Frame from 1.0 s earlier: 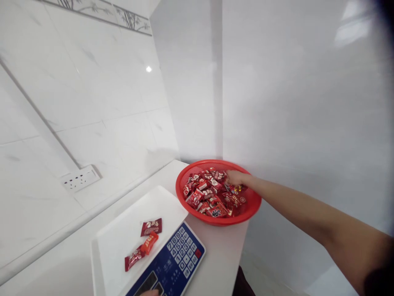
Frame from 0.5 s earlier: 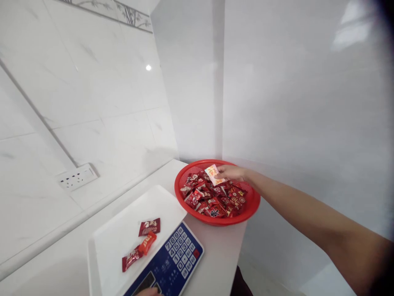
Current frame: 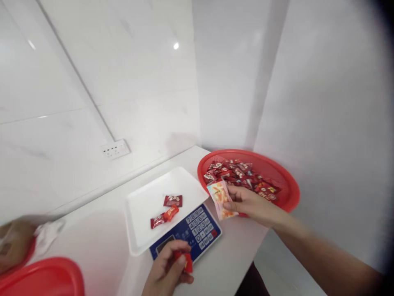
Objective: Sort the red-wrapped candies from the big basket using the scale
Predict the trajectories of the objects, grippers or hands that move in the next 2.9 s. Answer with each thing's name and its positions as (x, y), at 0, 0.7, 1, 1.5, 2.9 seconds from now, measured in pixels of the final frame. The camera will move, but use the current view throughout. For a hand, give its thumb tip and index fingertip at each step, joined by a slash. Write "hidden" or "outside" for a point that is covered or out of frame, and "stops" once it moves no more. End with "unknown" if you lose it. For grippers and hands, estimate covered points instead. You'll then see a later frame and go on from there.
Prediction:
pastel pink snack packet: (222, 200) (192, 202) (174, 198) (179, 199) (179, 199)
bright red candy with yellow print: hidden (172, 288) (172, 273) outside (192, 294)
right hand: (222, 204)/(211, 195) (188, 207)/(185, 205) (178, 215)/(173, 200) outside (191, 279)/outside

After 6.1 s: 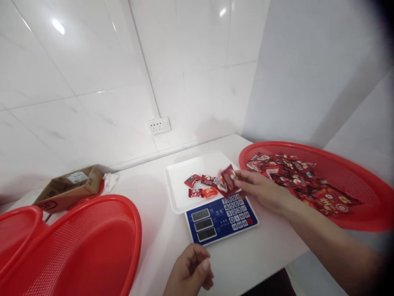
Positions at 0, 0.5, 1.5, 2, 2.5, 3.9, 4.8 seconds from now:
dark red packet with white label: (229, 178) (240, 263) (241, 251) (241, 253) (240, 252) (239, 249) (210, 179)
dark red packet with white label: (224, 187) (223, 265) (202, 245) (204, 251) (202, 256) (189, 238) (193, 245)
left hand: (209, 259)/(209, 257) (234, 265)/(234, 246) (205, 242)/(205, 240) (206, 246)/(207, 246) (201, 240)/(204, 248) (193, 231)/(188, 226) (197, 240)/(192, 235)
right hand: (230, 185)/(226, 185) (237, 277)/(228, 267) (241, 251)/(234, 245) (242, 251)/(233, 245) (241, 251)/(234, 247) (239, 248)/(231, 241) (218, 180)/(208, 175)

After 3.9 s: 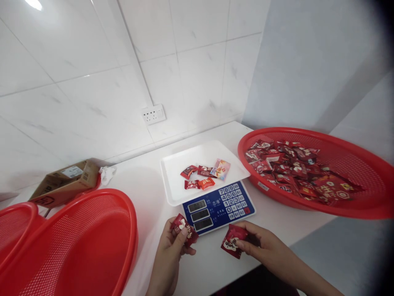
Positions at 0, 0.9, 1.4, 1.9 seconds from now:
dark red packet with white label: (235, 240) (206, 171) stops
dark red packet with white label: (184, 230) (187, 237) (205, 248) (230, 265)
left hand: (187, 225)/(183, 219) (191, 234)/(187, 227) (211, 250)/(206, 242) (233, 271)/(227, 271)
right hand: (234, 239)/(226, 231) (214, 171)/(204, 166) (215, 216)/(212, 219) (220, 241)/(234, 260)

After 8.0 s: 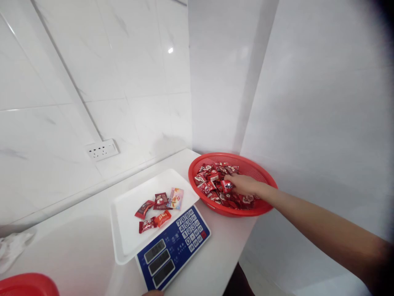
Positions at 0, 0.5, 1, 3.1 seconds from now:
right hand: (235, 189)/(224, 182) (240, 180)/(235, 179) (203, 211)/(199, 210) (209, 208)/(205, 197)

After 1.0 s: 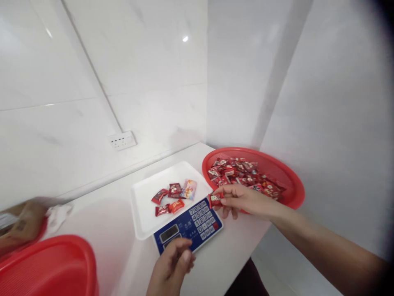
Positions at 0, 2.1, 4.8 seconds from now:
left hand: (187, 250)/(190, 245) (156, 232)/(158, 220) unknown
right hand: (217, 201)/(212, 201) (222, 200)/(218, 190) (235, 195)/(230, 183)

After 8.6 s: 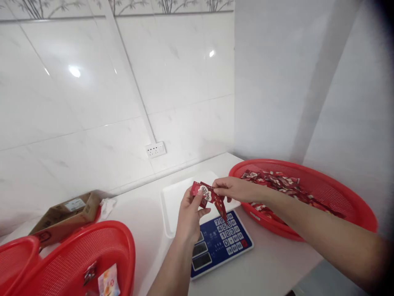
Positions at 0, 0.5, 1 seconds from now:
dark red packet with gold print: (220, 206) (204, 200) (194, 205)
dark red packet with white label: (203, 192) (173, 209) (198, 237)
left hand: (203, 188)/(203, 186) (171, 208)/(171, 207) (197, 235)/(197, 226)
right hand: (212, 192)/(215, 197) (205, 186)/(205, 191) (202, 237)/(203, 241)

